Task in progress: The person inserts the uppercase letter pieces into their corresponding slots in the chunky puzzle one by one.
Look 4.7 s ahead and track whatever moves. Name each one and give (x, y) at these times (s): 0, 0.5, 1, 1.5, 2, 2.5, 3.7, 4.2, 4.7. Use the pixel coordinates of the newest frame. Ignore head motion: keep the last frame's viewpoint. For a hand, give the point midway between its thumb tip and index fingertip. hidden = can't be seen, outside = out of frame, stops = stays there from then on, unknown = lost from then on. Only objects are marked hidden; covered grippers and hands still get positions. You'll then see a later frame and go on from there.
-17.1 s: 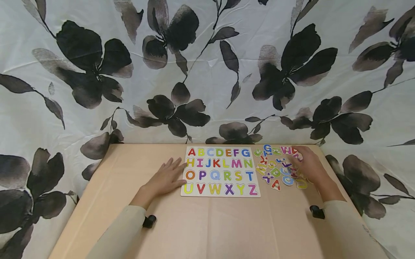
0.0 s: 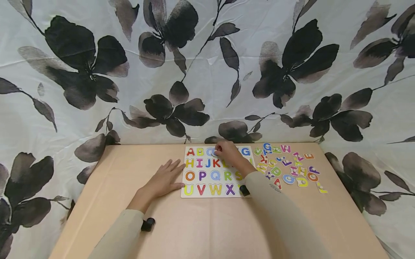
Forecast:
green letter D piece: (276, 171) (276, 171) (276, 171) (276, 171) (276, 171) (276, 171) (263, 165) (239, 159) (220, 153)
right hand: (214, 153) (208, 153) (210, 151) (225, 150) (251, 152) (270, 163) (263, 166) (239, 158) (220, 154)

